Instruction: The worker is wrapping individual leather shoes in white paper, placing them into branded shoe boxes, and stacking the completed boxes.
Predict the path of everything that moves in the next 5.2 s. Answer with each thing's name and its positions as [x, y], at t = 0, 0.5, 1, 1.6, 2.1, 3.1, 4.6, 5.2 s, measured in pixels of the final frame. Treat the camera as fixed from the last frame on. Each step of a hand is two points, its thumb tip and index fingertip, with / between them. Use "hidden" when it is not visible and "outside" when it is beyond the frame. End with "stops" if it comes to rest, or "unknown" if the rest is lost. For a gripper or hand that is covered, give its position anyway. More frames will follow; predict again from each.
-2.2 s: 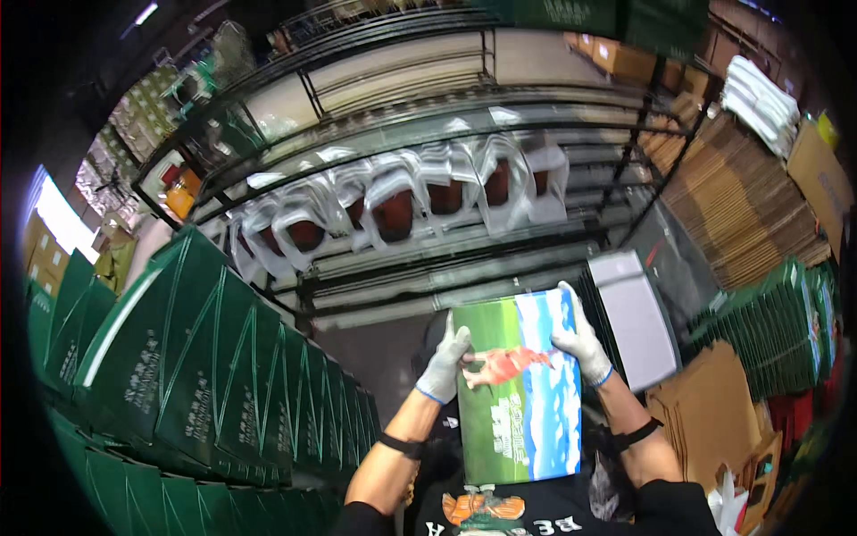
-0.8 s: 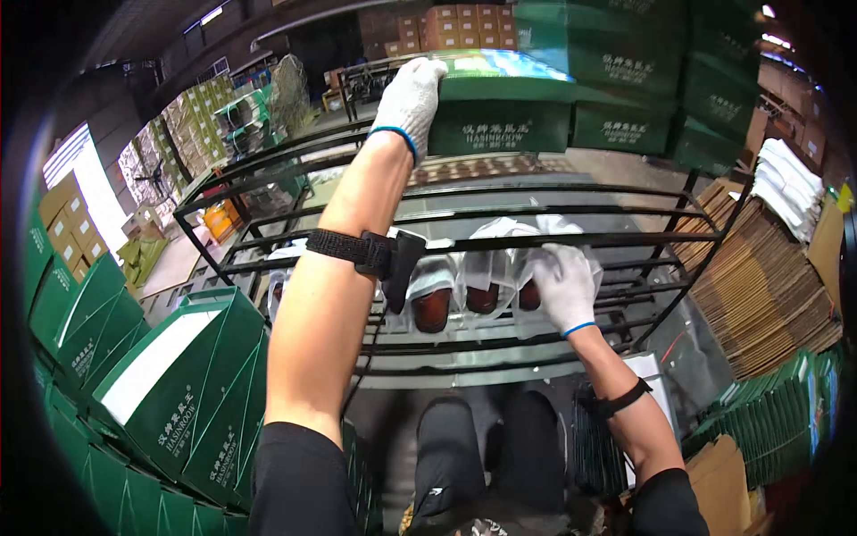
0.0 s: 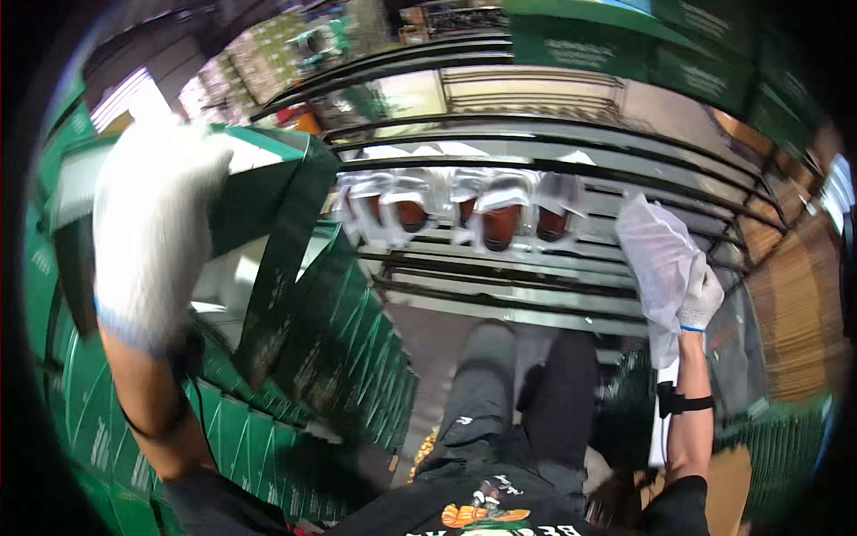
green shoe box base: [241, 221] [143, 200] [545, 403] outside stops
green shoe box base: hidden [278, 246] [278, 246] [278, 246] [278, 246] [278, 246] [267, 249] [532, 402]
kangaroo-print box lid: [681, 396] [681, 396] [681, 396] [681, 396] [681, 396] [552, 414] hidden hidden
pair of brown shoes in white wrap: [659, 265] [691, 332] [668, 363] [556, 383] [557, 384] hidden hidden hidden
pair of brown shoes in white wrap: [529, 208] [529, 208] [529, 208] [529, 208] [529, 208] [529, 208] [539, 211] [626, 260]
left hand: [219, 185]/[223, 176] [165, 226]/[155, 181] [492, 394]/[503, 388] [517, 358]/[489, 340] [539, 351]/[532, 305] [522, 393]/[525, 350] [319, 193]/[300, 172] [461, 438]/[471, 432]
right hand: [704, 259]/[699, 273] [730, 371]/[747, 353] [660, 424]/[698, 377] [592, 370]/[599, 357] [626, 345]/[641, 327] [583, 421]/[611, 380] [503, 216]/[522, 206] [677, 255]/[671, 274]

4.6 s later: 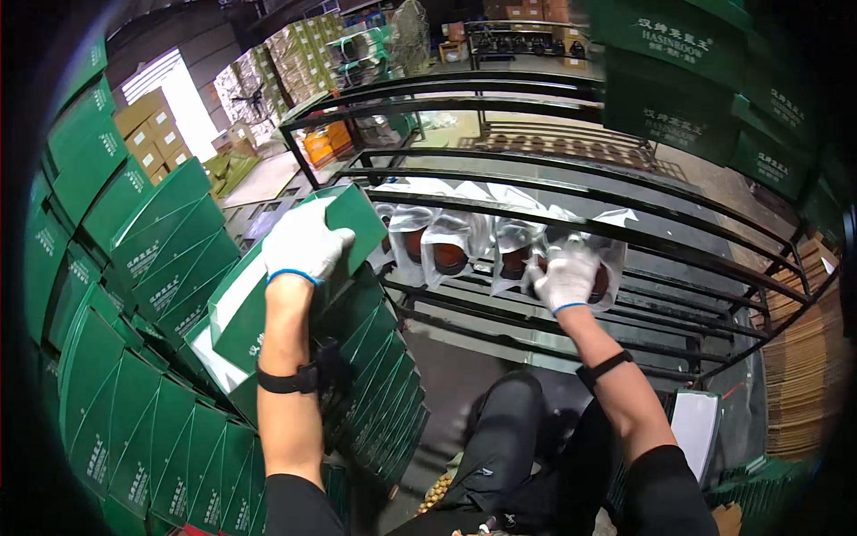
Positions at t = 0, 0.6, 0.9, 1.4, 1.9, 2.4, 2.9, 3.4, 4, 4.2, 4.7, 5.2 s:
green shoe box base: [284, 295] [545, 459] [558, 492] stops
green shoe box base: hidden [283, 326] [283, 326] [283, 326] [283, 326] [283, 326] [283, 326] [283, 326] [283, 326] [271, 329] [465, 326] [553, 502]
kangaroo-print box lid: [694, 429] [694, 429] [694, 429] [694, 429] [690, 452] [570, 474] [575, 466] hidden hidden hidden hidden hidden
pair of brown shoes in white wrap: [573, 268] [655, 329] [604, 429] [600, 465] [583, 477] hidden hidden hidden hidden hidden hidden hidden
pair of brown shoes in white wrap: [479, 248] [479, 248] [479, 248] [479, 248] [479, 248] [479, 248] [479, 248] [479, 248] [479, 248] [463, 242] [606, 275] [602, 452]
left hand: [346, 234]/[324, 205] [475, 493]/[485, 489] [557, 415]/[560, 399] [533, 423]/[526, 393] [609, 455]/[624, 430] [508, 505]/[514, 464] [548, 423]/[553, 406] [571, 174]/[577, 145] [443, 200]/[412, 132] [313, 349]/[305, 312] [411, 421]/[421, 416] [562, 403]/[560, 401]
right hand: [535, 269]/[555, 259] [706, 329]/[697, 344] [619, 502]/[650, 471] [535, 448]/[541, 424] [668, 472]/[669, 473] [566, 519]/[618, 482] [603, 465]/[640, 431] unknown

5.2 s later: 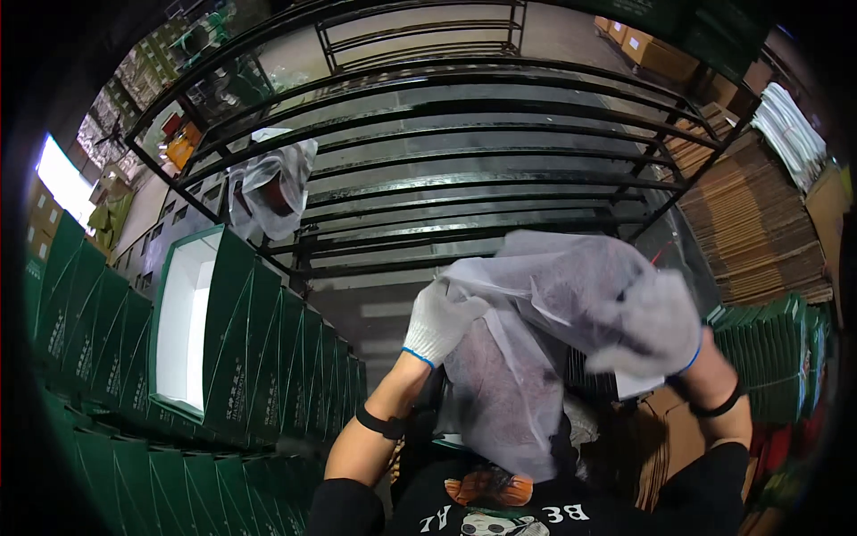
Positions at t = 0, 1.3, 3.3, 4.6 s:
green shoe box base: [498, 409] [504, 359] hidden hidden
pair of brown shoes in white wrap: [536, 335] [510, 356] hidden hidden
pair of brown shoes in white wrap: [272, 185] [272, 185] hidden [532, 348]
left hand: [472, 296]/[472, 296] [500, 382]/[479, 336] [240, 98]/[197, 63] [469, 305]/[470, 292]
right hand: [593, 363]/[601, 322] [640, 292]/[659, 253] [322, 109]/[310, 82] [578, 414]/[590, 352]

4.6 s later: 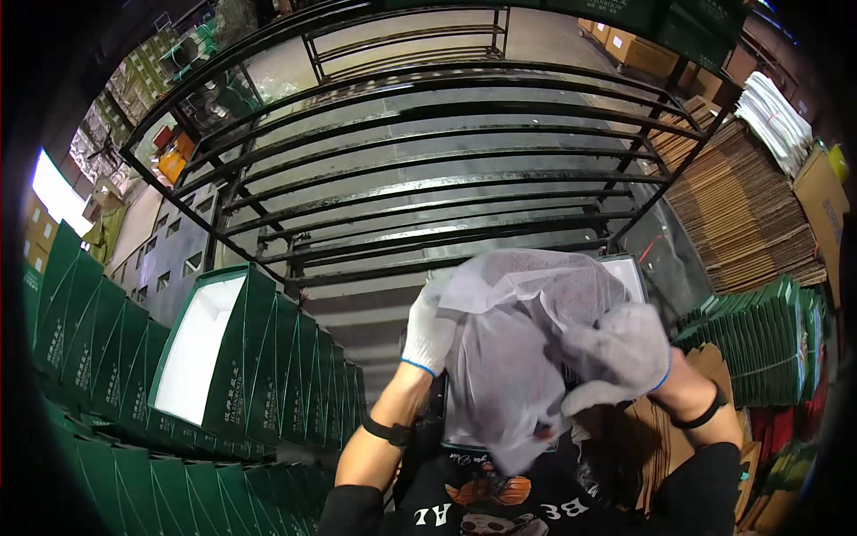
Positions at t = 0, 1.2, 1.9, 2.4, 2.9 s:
kangaroo-print box lid: [624, 277] [649, 280] [495, 371] [493, 339] hidden
pair of brown shoes in white wrap: [525, 342] [520, 363] hidden hidden hidden
left hand: [463, 303]/[464, 292] [514, 319]/[509, 297] [467, 382]/[451, 337] [455, 315]/[441, 290] unknown
right hand: [572, 400]/[580, 338] [677, 332]/[659, 327] [527, 377]/[566, 317] [536, 322]/[542, 297] unknown

